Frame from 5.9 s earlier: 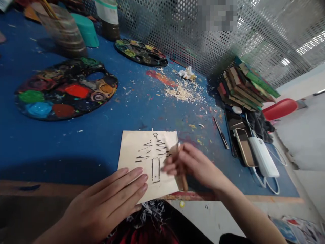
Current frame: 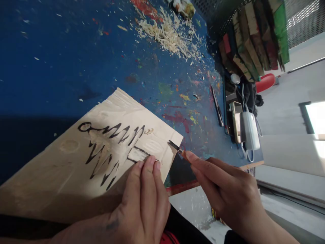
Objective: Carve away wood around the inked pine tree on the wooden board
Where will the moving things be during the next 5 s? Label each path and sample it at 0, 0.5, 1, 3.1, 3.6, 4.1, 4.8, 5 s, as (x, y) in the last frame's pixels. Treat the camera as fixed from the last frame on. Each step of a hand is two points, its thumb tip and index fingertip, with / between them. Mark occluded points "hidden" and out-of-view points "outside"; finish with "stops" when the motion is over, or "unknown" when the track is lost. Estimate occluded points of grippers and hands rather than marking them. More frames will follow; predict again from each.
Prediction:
wooden board with inked pine tree: hidden hidden hidden hidden (86, 160) (90, 148) (89, 144) (88, 144)
wood-handled carving gouge: (186, 155) (185, 155) (183, 157) (182, 142) (174, 150) (166, 153) (168, 151) (169, 149)
right hand: (198, 170)/(185, 155) (198, 171)/(186, 156) (195, 175)/(185, 159) (195, 154)/(182, 142) (185, 163)/(171, 148) (176, 173)/(165, 152) (176, 167)/(164, 151) (179, 164)/(167, 147)

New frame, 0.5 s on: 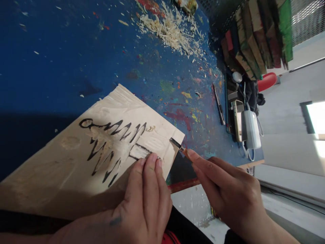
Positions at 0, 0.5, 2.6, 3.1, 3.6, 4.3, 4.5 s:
wooden board with inked pine tree: hidden hidden hidden (88, 157) (91, 145) (91, 141) (89, 141)
wood-handled carving gouge: (187, 153) (185, 155) (183, 140) (176, 148) (168, 151) (170, 149) (171, 146)
right hand: (200, 169)/(188, 154) (197, 173)/(186, 157) (197, 152)/(184, 140) (187, 161)/(173, 145) (178, 170)/(166, 150) (178, 164)/(166, 148) (181, 161)/(169, 145)

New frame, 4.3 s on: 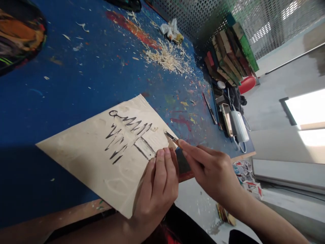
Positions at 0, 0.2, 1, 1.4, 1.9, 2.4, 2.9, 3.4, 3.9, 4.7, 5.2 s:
wooden board with inked pine tree: (121, 144) (121, 144) (119, 144) (119, 145) (121, 145) (122, 145) (123, 145) (122, 147) (118, 146) (126, 148) (132, 143)
wood-handled carving gouge: (179, 143) (180, 142) (179, 138) (179, 135) (178, 133) (176, 132) (189, 131) (187, 138) (182, 140) (173, 143) (182, 141)
left hand: (173, 171)/(173, 153) (171, 171)/(173, 153) (177, 172)/(174, 153) (173, 172)/(174, 153) (172, 171)/(175, 152) (172, 171)/(174, 154) (171, 166)/(173, 150) (171, 170)/(174, 152) (173, 174)/(173, 154) (173, 176)/(186, 158) (180, 172)/(183, 152)
right hand: (187, 153)/(176, 144) (189, 151)/(178, 141) (189, 147)/(178, 137) (190, 143)/(177, 134) (187, 140)/(177, 134) (186, 139)/(176, 135) (202, 138)/(190, 130) (201, 143)/(189, 137) (194, 149)/(182, 140) (176, 154)/(169, 154) (187, 150)/(174, 147)

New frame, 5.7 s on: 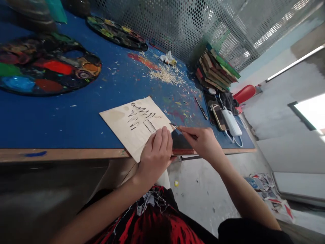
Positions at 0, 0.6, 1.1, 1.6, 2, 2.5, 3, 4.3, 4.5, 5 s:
wood-handled carving gouge: (179, 128) (179, 127) (178, 125) (188, 118) (183, 122) (177, 126) (171, 123) (176, 127) (173, 128) (173, 127)
left hand: (171, 152)/(170, 130) (171, 155)/(169, 130) (174, 151)/(169, 131) (173, 148)/(168, 131) (177, 150)/(169, 131) (175, 149)/(170, 130) (178, 147)/(169, 129) (179, 148)/(169, 128) (179, 147)/(169, 129) (176, 146)/(169, 129)
right hand: (183, 132)/(176, 129) (184, 131)/(177, 127) (182, 128)/(175, 126) (190, 127)/(186, 116) (187, 129)/(181, 118) (182, 131)/(176, 129) (176, 131)/(170, 126) (180, 132)/(174, 128) (178, 134)/(172, 130) (177, 134)/(171, 128)

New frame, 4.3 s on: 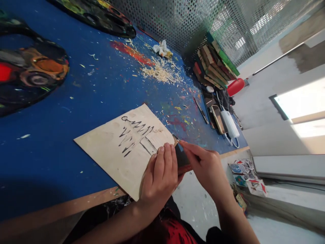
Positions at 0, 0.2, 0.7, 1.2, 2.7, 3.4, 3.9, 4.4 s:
wooden board with inked pine tree: (130, 143) (132, 142) (131, 141) (131, 141) (138, 142) hidden hidden (181, 68)
wood-handled carving gouge: (181, 143) (178, 144) (177, 143) (173, 135) (190, 149) (214, 139) (214, 114) (199, 77)
left hand: (186, 168)/(174, 147) (185, 167)/(174, 147) (183, 167)/(174, 147) (182, 166)/(176, 146) (178, 170)/(174, 152) unknown
right hand: (186, 150)/(178, 144) (185, 152)/(176, 147) (183, 152)/(175, 144) (179, 146)/(170, 142) (197, 152)/(190, 144) (212, 144)/(214, 134) (219, 119)/(217, 110) (198, 84)/(192, 83)

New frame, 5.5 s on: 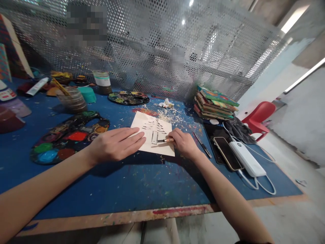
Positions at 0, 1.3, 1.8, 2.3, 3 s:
wooden board with inked pine tree: (152, 134) (140, 128) (118, 199) (116, 207) (124, 187)
wood-handled carving gouge: (169, 140) (186, 127) (175, 139) (174, 129) (169, 163)
left hand: (134, 142)/(144, 142) (123, 140)/(140, 133) outside/(157, 233) outside (168, 197)/(159, 173)
right hand: (169, 138)/(167, 139) (181, 128)/(184, 131) (171, 145)/(177, 147) (168, 130)/(165, 138) (178, 171)/(167, 165)

